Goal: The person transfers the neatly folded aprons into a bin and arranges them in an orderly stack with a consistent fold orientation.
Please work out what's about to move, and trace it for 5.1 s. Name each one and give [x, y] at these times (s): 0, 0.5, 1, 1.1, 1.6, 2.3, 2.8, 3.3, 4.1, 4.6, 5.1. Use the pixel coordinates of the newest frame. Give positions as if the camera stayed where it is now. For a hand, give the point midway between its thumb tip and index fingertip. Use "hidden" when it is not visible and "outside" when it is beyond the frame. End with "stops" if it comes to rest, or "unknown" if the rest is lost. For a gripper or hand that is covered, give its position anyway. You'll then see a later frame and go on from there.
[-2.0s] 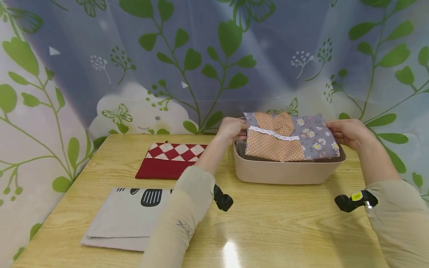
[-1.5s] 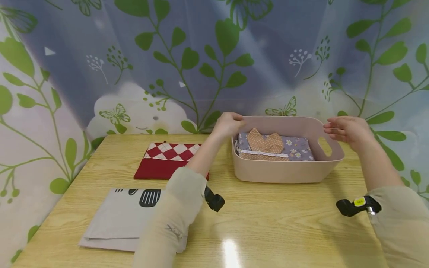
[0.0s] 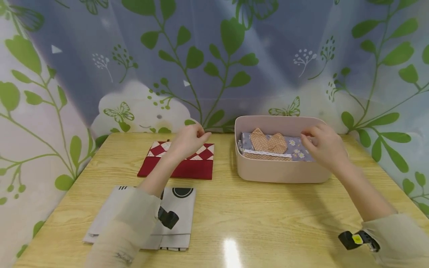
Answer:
white apron with black utensil print: [171, 207] [171, 207] [171, 207] [171, 207] [171, 207] [171, 207] [171, 207] [157, 217] [156, 215] [161, 211] [173, 202]
left hand: [208, 138] [193, 145] [183, 151] [181, 152] [157, 165] [126, 185] [120, 187] [118, 187] [122, 194] [125, 193] [135, 181]
right hand: [298, 136] [276, 139] [248, 156] [243, 161] [223, 178] [205, 202] [201, 202] [195, 206] [190, 207] [195, 200] [206, 191]

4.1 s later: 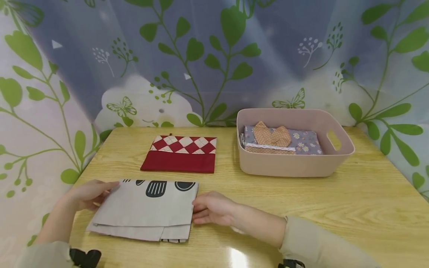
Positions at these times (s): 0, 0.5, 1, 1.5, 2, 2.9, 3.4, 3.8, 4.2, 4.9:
white apron with black utensil print: [149, 210] [155, 206] [167, 196] [172, 189] [177, 188] [180, 189] [174, 183] [171, 173] [178, 168] [205, 161]
left hand: [125, 188] [129, 187] [138, 176] [139, 172] [144, 172] [144, 171] [140, 163] [137, 155] [140, 151] [162, 148]
right hand: [192, 201] [196, 194] [208, 185] [215, 177] [223, 174] [226, 174] [227, 168] [229, 161] [236, 154] [254, 145]

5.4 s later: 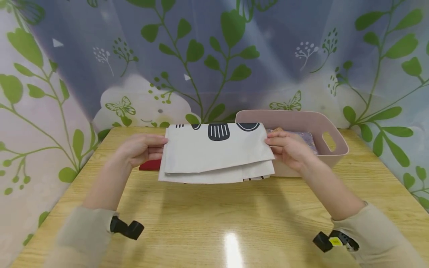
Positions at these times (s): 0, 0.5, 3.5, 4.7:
white apron with black utensil print: [217, 153] [234, 147] [290, 128] [297, 128]
left hand: [171, 140] [188, 135] [241, 118] [248, 117]
right hand: [263, 139] [278, 135] [319, 119] [323, 120]

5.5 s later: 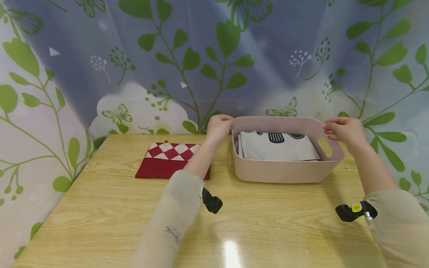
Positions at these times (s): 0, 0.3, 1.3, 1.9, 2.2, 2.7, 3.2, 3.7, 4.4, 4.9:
left hand: [233, 121] [221, 122] [183, 139] [161, 147] [155, 151] [150, 152] [153, 151] [156, 152] [153, 152] [151, 152]
right hand: [320, 123] [314, 125] [283, 130] [257, 136] [240, 142] [209, 149] [203, 152] [210, 155] [204, 154] [207, 151]

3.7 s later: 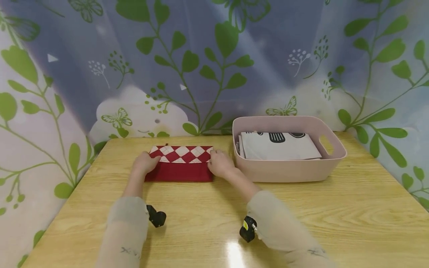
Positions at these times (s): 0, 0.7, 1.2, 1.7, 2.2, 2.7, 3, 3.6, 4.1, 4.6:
red apron with diamond pattern: [179, 163] [179, 163] [178, 163] [177, 168] [174, 171] [174, 175] [175, 176] [177, 180] [176, 180] [172, 176]
left hand: [157, 155] [154, 155] [151, 155] [146, 155] [147, 161] [148, 165] [148, 165] [148, 167] [146, 167] [141, 164]
right hand: [211, 157] [205, 156] [207, 152] [209, 156] [207, 158] [209, 163] stops

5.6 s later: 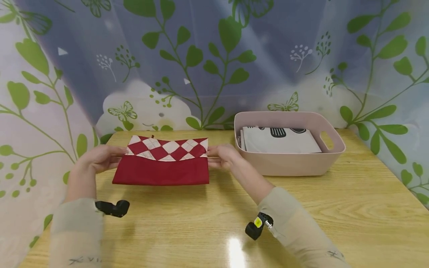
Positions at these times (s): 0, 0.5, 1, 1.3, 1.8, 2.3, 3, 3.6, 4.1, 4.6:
red apron with diamond pattern: [164, 161] [161, 155] [167, 150] [176, 148] [191, 146] [201, 143] [220, 138] [236, 137] [244, 135] [251, 135]
left hand: [133, 150] [129, 144] [135, 139] [141, 137] [156, 136] [165, 133] [181, 129] [196, 126] [204, 124] [211, 124]
right hand: [207, 150] [205, 142] [211, 137] [219, 133] [231, 131] [241, 129] [258, 126] [271, 124] [279, 123] [285, 123]

